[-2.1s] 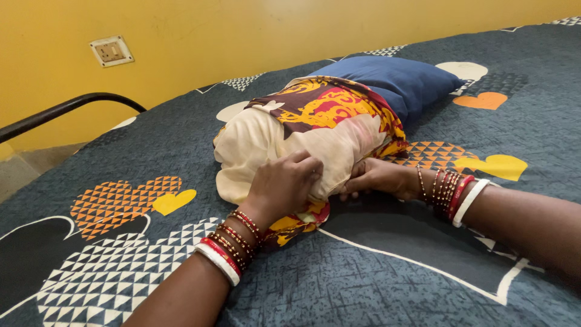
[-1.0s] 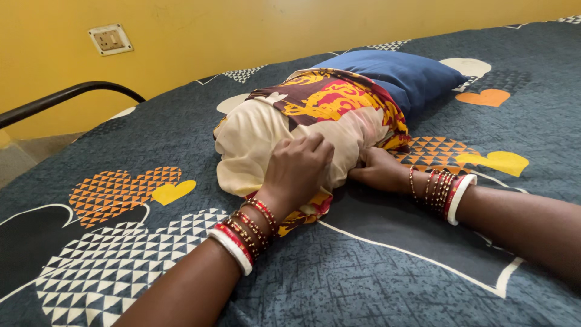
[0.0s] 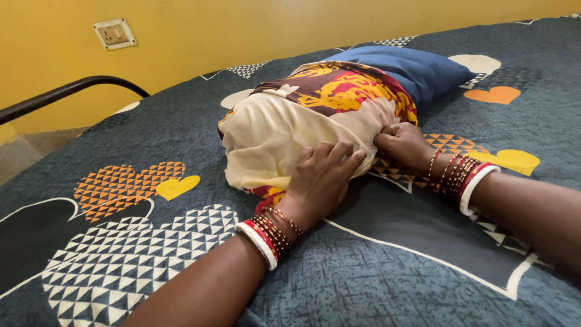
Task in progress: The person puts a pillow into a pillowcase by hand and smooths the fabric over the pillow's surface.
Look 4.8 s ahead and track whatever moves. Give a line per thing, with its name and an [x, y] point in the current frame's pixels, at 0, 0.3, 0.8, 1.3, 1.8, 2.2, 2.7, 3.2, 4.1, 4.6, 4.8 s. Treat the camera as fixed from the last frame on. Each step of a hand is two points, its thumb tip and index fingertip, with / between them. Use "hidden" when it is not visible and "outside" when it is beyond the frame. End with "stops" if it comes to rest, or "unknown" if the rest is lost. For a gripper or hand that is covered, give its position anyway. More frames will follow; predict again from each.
blue pillow: [413, 73] [415, 75] [418, 64] [401, 58] [398, 53] [387, 49] [382, 49] [384, 50] [353, 53] [346, 53] [346, 53]
cream, maroon and yellow patterned pillowcase: [313, 125] [317, 128] [324, 127] [355, 146] [349, 144] [342, 139] [354, 145] [353, 145] [411, 148] [414, 153] [409, 156]
left hand: [347, 175]/[363, 153] [341, 178]/[355, 144] [293, 118]/[273, 102] [271, 135]/[285, 141] [247, 171]/[237, 179] [265, 131]/[261, 120] [283, 116]/[289, 122] [277, 118]/[288, 132] [314, 162]/[321, 161] [310, 144]/[312, 144] [309, 138]/[310, 140]
right hand: [377, 140]/[379, 152] [368, 150]/[362, 172] [375, 100]/[382, 122] [434, 133]/[429, 140] [437, 132]/[440, 136] [381, 102]/[381, 89] [393, 133]/[406, 96] [426, 151]/[425, 153] [408, 144]/[399, 127] [339, 125]/[346, 126] [331, 125]/[343, 126]

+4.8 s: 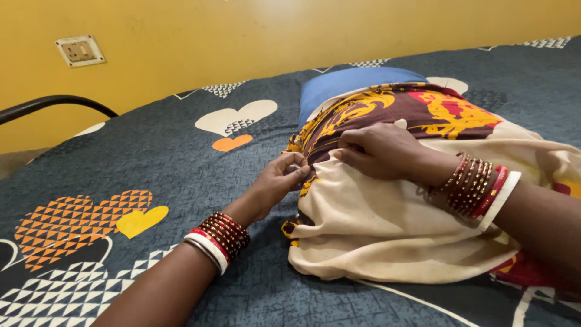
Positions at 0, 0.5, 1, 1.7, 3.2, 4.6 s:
blue pillow: [350, 82] [353, 82] [351, 82] [353, 81] [362, 82] [370, 83]
cream, maroon and yellow patterned pillowcase: [418, 186] [425, 174] [425, 177] [416, 185] [416, 185] [424, 192]
left hand: [309, 167]/[309, 169] [316, 157]/[320, 162] [325, 183]/[329, 170] [317, 144]/[332, 142] [366, 123]/[367, 115] [359, 127]/[356, 123]
right hand: [337, 155]/[347, 156] [323, 186]/[320, 164] [336, 162]/[332, 152] [349, 141]/[348, 129] [397, 115]/[406, 112] [476, 124]/[479, 120]

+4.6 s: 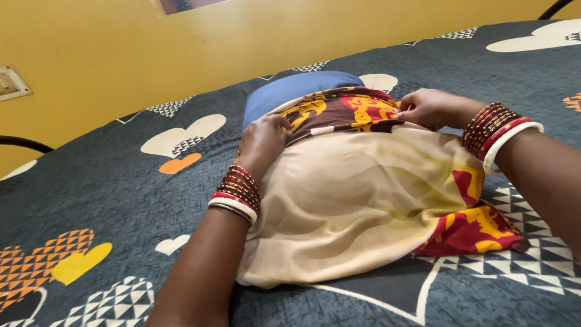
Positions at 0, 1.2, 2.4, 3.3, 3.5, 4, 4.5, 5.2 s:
blue pillow: [295, 87] [296, 83] [291, 82] [298, 76] [296, 76] [300, 78] [298, 76] [296, 74]
cream, maroon and yellow patterned pillowcase: [359, 186] [344, 183] [311, 168] [311, 170] [309, 174] [312, 176] [314, 168] [316, 168]
left hand: [289, 130]/[287, 127] [420, 177]/[406, 124] [454, 160]/[445, 145] [416, 133]/[412, 134] [405, 105]/[400, 108] [402, 184]/[427, 155] [375, 144]/[390, 113] [398, 165]/[396, 129]
right hand: [395, 117]/[399, 113] [419, 131]/[409, 137] [399, 131]/[388, 135] [413, 136]/[407, 146] [408, 128]/[398, 137] [404, 140]/[397, 146] [419, 152]/[406, 158] [423, 126]/[419, 134]

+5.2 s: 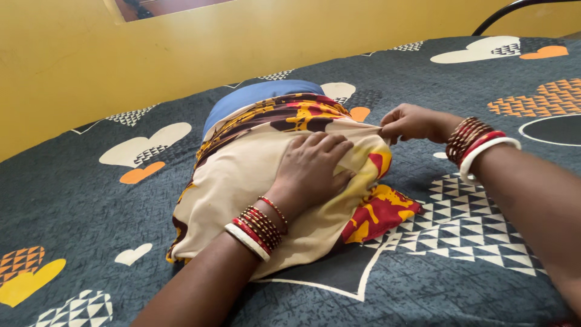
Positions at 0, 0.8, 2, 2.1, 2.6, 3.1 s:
blue pillow: [258, 92] [253, 101] [238, 105] [240, 104] [247, 103] [256, 101]
cream, maroon and yellow patterned pillowcase: [281, 180] [286, 189] [292, 186] [294, 185] [303, 184] [310, 187]
left hand: [353, 174]/[350, 141] [221, 175]/[210, 164] [212, 176]/[219, 169] [214, 172]/[226, 169] [216, 167]/[222, 164] [233, 183]/[235, 181]
right hand: [378, 137]/[376, 143] [301, 178]/[296, 155] [298, 210]/[281, 167] [293, 214]/[278, 169] [258, 145]/[257, 139] [277, 131]/[284, 129]

